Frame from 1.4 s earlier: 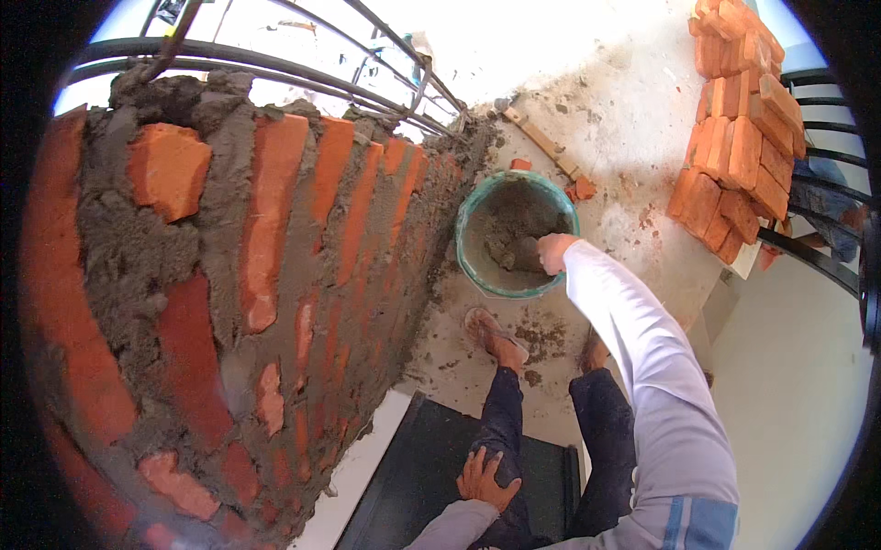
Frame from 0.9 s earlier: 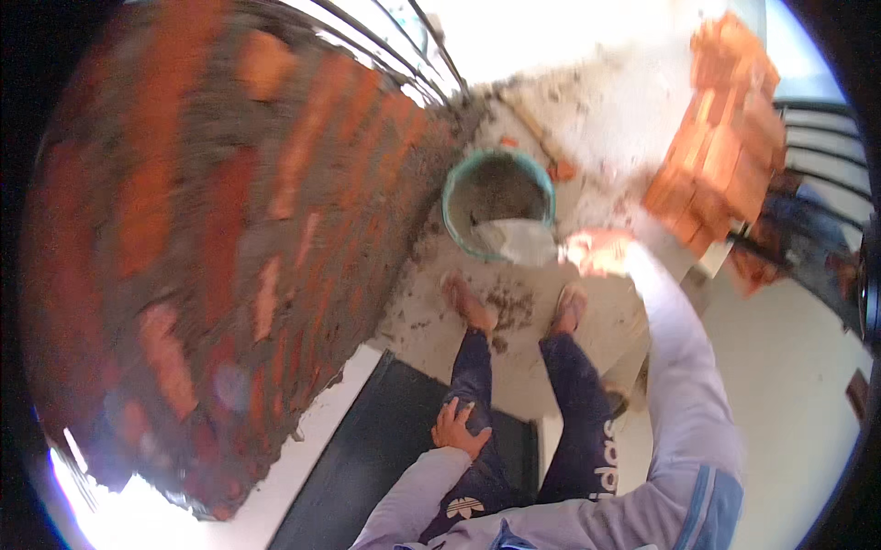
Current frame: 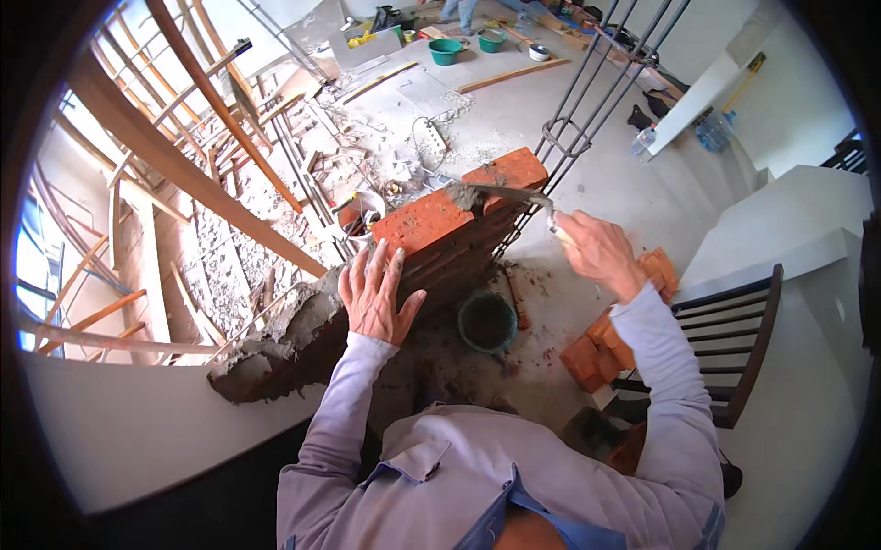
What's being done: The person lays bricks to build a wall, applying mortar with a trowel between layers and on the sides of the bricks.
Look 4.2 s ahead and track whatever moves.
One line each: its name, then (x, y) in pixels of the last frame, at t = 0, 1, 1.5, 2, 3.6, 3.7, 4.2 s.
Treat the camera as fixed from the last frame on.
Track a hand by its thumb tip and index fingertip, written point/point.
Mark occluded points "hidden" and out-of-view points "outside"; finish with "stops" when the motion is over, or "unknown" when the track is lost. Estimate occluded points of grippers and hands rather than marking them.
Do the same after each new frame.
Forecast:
steel trowel with wooden handle: (520, 197) (509, 225) (512, 228) (484, 144) (595, 258) (595, 264) (560, 394)
left hand: (416, 295)/(397, 254) (408, 269)/(409, 248) (403, 273)/(407, 248) (412, 290)/(414, 254) (399, 303)/(399, 266) (405, 312)/(408, 277) (400, 393)/(405, 378)
right hand: (569, 245)/(562, 220) (535, 247)/(544, 257) (536, 247)/(540, 266) (537, 156)/(532, 152) (597, 298)/(605, 301) (591, 312)/(598, 316) (534, 414)/(542, 414)

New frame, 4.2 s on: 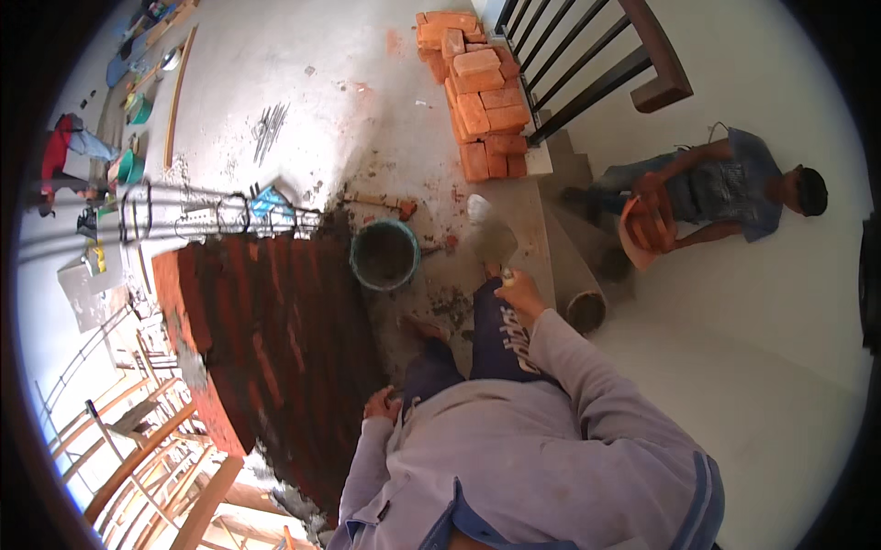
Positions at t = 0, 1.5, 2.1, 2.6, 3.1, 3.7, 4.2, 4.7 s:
steel trowel with wooden handle: (493, 243) (475, 152) (366, 390) (316, 463) (250, 460) (223, 513) (228, 501) (239, 506)
orange clay brick: hidden (450, 176) (340, 467) (247, 472) (256, 452) (261, 452) (263, 456) (263, 460)
left hand: (401, 404)/(390, 389) (445, 312)/(442, 313) (381, 481)/(327, 455) (279, 487)/(234, 481) (282, 468)/(240, 462) (303, 476)/(260, 483) stops
right hand: (494, 289)/(502, 274) (471, 173)/(474, 178) (410, 428)/(400, 410) (401, 472)/(398, 465) (362, 481)/(339, 459) (288, 500)/(253, 491) (279, 486)/(253, 482) (276, 495)/(248, 495)

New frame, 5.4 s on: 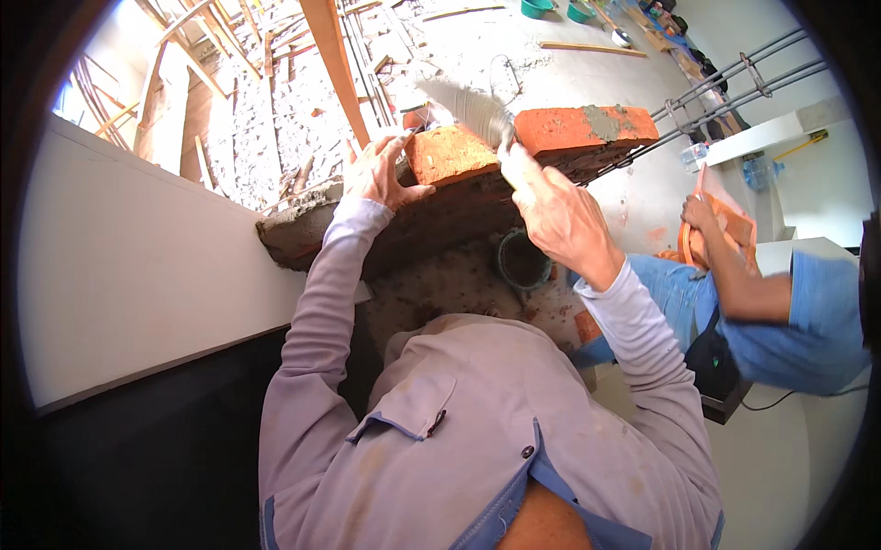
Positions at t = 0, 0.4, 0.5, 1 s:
steel trowel with wooden handle: (483, 117) (524, 53) (494, 115) (505, 132)
right hand: (523, 195)/(515, 154) (561, 161)/(560, 111) (537, 183)/(529, 142) (564, 197)/(551, 166)

